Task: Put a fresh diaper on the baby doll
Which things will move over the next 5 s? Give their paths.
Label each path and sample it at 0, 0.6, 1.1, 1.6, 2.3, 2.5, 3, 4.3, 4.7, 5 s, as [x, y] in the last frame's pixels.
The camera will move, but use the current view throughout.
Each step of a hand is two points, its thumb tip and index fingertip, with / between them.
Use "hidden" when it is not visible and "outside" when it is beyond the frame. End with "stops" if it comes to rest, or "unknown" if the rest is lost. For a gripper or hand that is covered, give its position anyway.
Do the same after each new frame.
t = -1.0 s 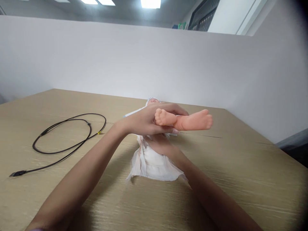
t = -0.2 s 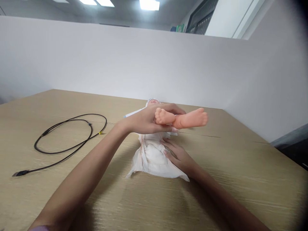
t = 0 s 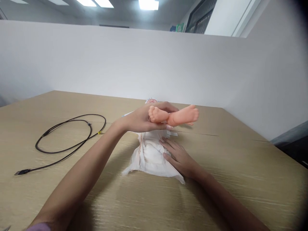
baby doll in white outfit: [153, 123] [162, 126] [162, 126] [157, 124] [155, 124] [158, 141] stops
white diaper with orange print: [152, 155] [154, 157] [156, 157] [156, 157] [156, 157] [155, 155] [155, 171] [155, 145] [155, 145] [156, 150]
left hand: [173, 130]/[181, 116] [168, 136]/[172, 125] [166, 160]/[179, 145] [137, 173]/[148, 160] [140, 178]/[150, 160] [146, 172]/[149, 164] [146, 179]/[146, 179] [152, 122]/[143, 132] [151, 120]/[148, 122] [173, 138]/[170, 134]
right hand: [165, 154]/[160, 142] [167, 148]/[167, 135] [174, 151]/[172, 137] [180, 155]/[173, 157] [173, 172]/[166, 157] [168, 173]/[164, 163] [177, 182]/[170, 184] [165, 126]/[161, 131] [166, 127]/[160, 132] [166, 128]/[163, 132]

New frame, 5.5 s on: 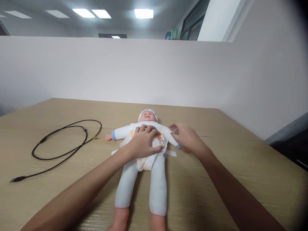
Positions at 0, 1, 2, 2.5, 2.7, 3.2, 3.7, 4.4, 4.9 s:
left hand: [164, 147]/[160, 137] [132, 130]/[131, 136] [159, 141]/[161, 137] [163, 147]/[162, 140] [165, 149]/[162, 139] stops
right hand: [168, 134]/[167, 130] [150, 136]/[149, 124] [166, 143]/[166, 135] [170, 155]/[179, 159] [171, 151]/[181, 158] [167, 137]/[171, 146] unknown

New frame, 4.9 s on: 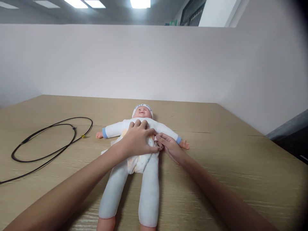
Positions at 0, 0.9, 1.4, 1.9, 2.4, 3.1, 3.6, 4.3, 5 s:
white diaper with orange print: [139, 157] [139, 157] [141, 154] [140, 153] [140, 153] [139, 148] [135, 150] [138, 152] [137, 152]
left hand: [160, 148]/[155, 136] [159, 147]/[155, 134] [152, 133]/[155, 132] [152, 131]/[156, 132] [150, 129]/[154, 132] [112, 139]/[111, 142] [121, 138]/[116, 148] [118, 137]/[117, 139] [113, 140]/[107, 148]
right hand: [157, 135]/[158, 141] [154, 139]/[153, 136] [156, 138]/[159, 138] [156, 136]/[162, 139] [158, 135]/[164, 140] [160, 137]/[163, 136] [119, 124]/[117, 122] [125, 137]/[116, 145] [125, 137]/[119, 145]

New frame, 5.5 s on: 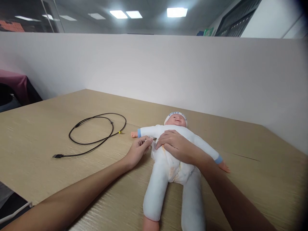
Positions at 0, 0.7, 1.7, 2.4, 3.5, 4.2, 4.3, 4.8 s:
left hand: [153, 137]/[146, 148] [162, 136]/[157, 145] [165, 134]/[163, 146] [169, 140]/[169, 141] [170, 141]/[166, 140] [166, 196]/[166, 193] [168, 186]/[164, 178] [172, 178]/[170, 176]
right hand: [163, 143]/[157, 151] [172, 135]/[164, 133] [168, 134]/[161, 134] [168, 139]/[162, 136] [174, 133]/[163, 133] [191, 217]/[184, 225] [195, 205]/[189, 209] [185, 185]/[183, 182]

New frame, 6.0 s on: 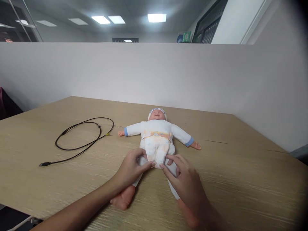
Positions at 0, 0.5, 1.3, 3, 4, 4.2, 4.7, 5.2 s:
right hand: [163, 163]/[164, 159] [160, 163]/[164, 159] [163, 164]/[168, 160] [165, 148]/[164, 152] [162, 165]/[163, 162] [160, 167]/[160, 162] [161, 169]/[160, 163] [159, 172]/[158, 165]

